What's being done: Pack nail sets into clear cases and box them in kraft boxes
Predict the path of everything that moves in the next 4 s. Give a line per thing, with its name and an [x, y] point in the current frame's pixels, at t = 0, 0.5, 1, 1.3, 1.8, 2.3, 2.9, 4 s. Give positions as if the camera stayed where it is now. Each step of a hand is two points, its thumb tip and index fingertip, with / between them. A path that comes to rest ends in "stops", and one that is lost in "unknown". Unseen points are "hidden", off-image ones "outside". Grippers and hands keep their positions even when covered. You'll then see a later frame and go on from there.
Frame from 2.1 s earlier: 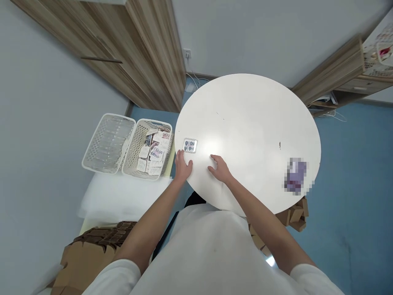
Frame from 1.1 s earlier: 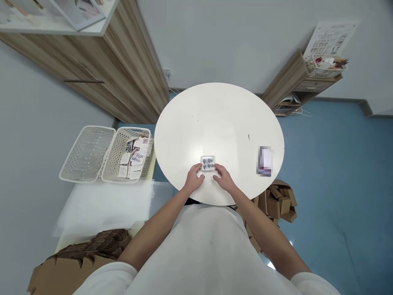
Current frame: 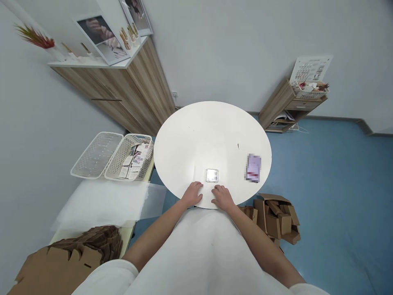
clear case with nail set: [212, 175] [212, 175] [212, 175] [212, 175] [209, 179] [207, 187] [204, 191] [207, 180]
white foam wrapping sheet: [211, 175] [208, 178] [210, 177] [211, 174] [211, 173] [209, 178] [206, 181] [208, 175]
left hand: [201, 195]/[204, 186] [194, 196]/[198, 195] [195, 182]/[197, 181] [196, 177]/[196, 175] [199, 179]/[207, 179] [203, 195]/[208, 186] [203, 193]/[205, 191] [193, 173]/[192, 170]
right hand: [214, 200]/[212, 194] [209, 202]/[209, 196] [223, 187]/[222, 191] [224, 185]/[223, 188] [219, 188]/[212, 184] [211, 197]/[211, 188] [210, 196]/[210, 192] [225, 182]/[223, 174]

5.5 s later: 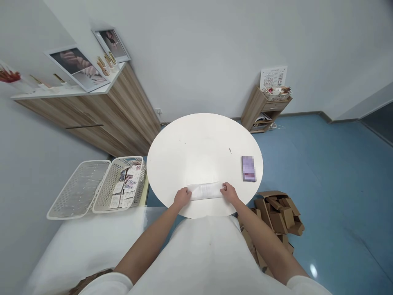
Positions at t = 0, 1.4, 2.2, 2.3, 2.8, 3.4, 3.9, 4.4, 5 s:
white foam wrapping sheet: [205, 186] [206, 194] [202, 192] [202, 192] [203, 192] [200, 189] [198, 188] [201, 187] [204, 190]
left hand: [189, 193]/[188, 197] [199, 200]/[198, 199] [186, 198]/[185, 199] [186, 198]/[185, 199] [197, 204]/[199, 191] [194, 192]/[193, 195] [185, 190]/[182, 191] [200, 200]/[201, 189] [209, 207]/[211, 193]
right hand: [223, 189]/[221, 187] [216, 198]/[213, 193] [220, 193]/[219, 188] [220, 193]/[219, 188] [211, 204]/[208, 191] [208, 191]/[209, 192] [215, 190]/[215, 189] [212, 191]/[217, 186] [217, 194]/[218, 190]

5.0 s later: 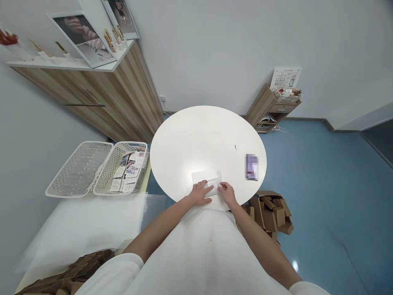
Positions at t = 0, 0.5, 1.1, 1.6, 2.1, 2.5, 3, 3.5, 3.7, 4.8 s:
white foam wrapping sheet: [206, 184] [206, 184] [198, 188] [204, 183] [206, 182] [206, 184] [206, 192] [207, 189] [209, 189] [192, 183]
left hand: [211, 201]/[213, 187] [211, 202]/[215, 190] [196, 199]/[185, 192] [201, 192]/[202, 187] [205, 198]/[207, 195] [203, 202]/[207, 186] [204, 198]/[204, 198] [204, 191]/[200, 184] [204, 192]/[201, 187] [186, 190]/[183, 186]
right hand: [219, 189]/[219, 185] [220, 191]/[219, 182] [205, 203]/[204, 184] [209, 195]/[203, 189] [209, 196]/[210, 181] [204, 199]/[203, 189] [209, 197]/[210, 198] [213, 185]/[215, 178] [214, 192]/[215, 187] [195, 190]/[196, 181]

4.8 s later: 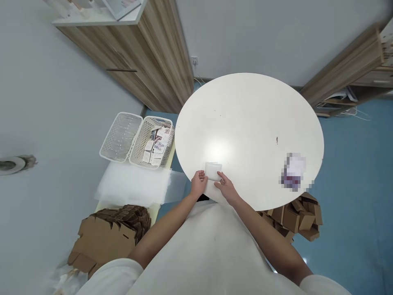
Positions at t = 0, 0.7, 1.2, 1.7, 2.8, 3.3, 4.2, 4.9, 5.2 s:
white foam wrapping sheet: [213, 171] [186, 139] stops
kraft cardboard box: hidden hidden hidden hidden [100, 257] [93, 262] [77, 271] [106, 258] [124, 245]
left hand: [206, 177]/[204, 172] [184, 151]/[181, 142] [182, 157]/[180, 148] [185, 191]/[186, 185] [112, 283]/[112, 273] [122, 275]/[118, 267] outside [127, 288]/[132, 274] [121, 271]/[100, 266]
right hand: [215, 183]/[218, 171] [184, 150]/[189, 138] [189, 155]/[196, 143] [203, 177]/[204, 167] [136, 231]/[129, 225] [115, 239]/[117, 233] [134, 267]/[134, 248] [129, 248]/[129, 225] [148, 235]/[143, 219]

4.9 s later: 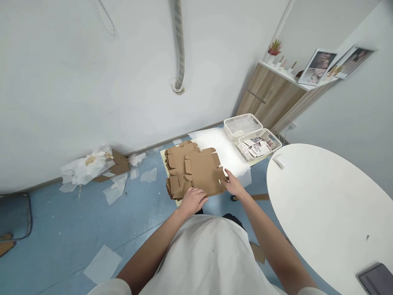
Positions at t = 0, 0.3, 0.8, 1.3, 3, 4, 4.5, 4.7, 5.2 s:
kraft cardboard box: [204, 172] [221, 177] [283, 189] [320, 228] [320, 215] [314, 215] [305, 216] [303, 215] [303, 214]
left hand: [209, 200]/[208, 197] [209, 187]/[198, 172] [254, 194]/[248, 178] [290, 209]/[290, 208] [295, 208]/[299, 214] [288, 215]/[308, 210] [280, 211]/[287, 192] [280, 202]/[283, 191] [274, 200]/[285, 197]
right hand: [221, 182]/[224, 170] [241, 187]/[239, 176] [316, 219]/[318, 207] [350, 269]/[347, 261] [348, 232]/[342, 230] [328, 233]/[341, 232] [289, 235]/[310, 221] stops

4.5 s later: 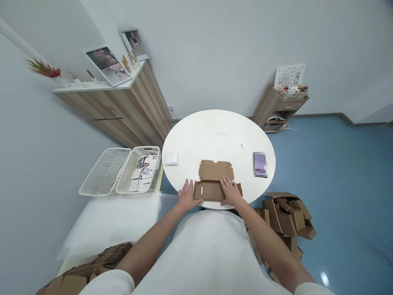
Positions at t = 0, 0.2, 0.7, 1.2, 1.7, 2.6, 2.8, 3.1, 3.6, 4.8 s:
kraft cardboard box: [215, 181] [214, 182] [213, 182] [213, 182] [212, 183] [212, 185] [212, 184] [213, 180] [219, 174] [223, 181]
left hand: [202, 201]/[193, 181] [196, 196]/[191, 183] [191, 201]/[195, 187] [197, 194]/[194, 183] [206, 193]/[200, 182] [200, 194]/[196, 190] [205, 202]/[196, 182] [208, 204]/[203, 179] [214, 196]/[207, 173] [218, 207]/[212, 182]

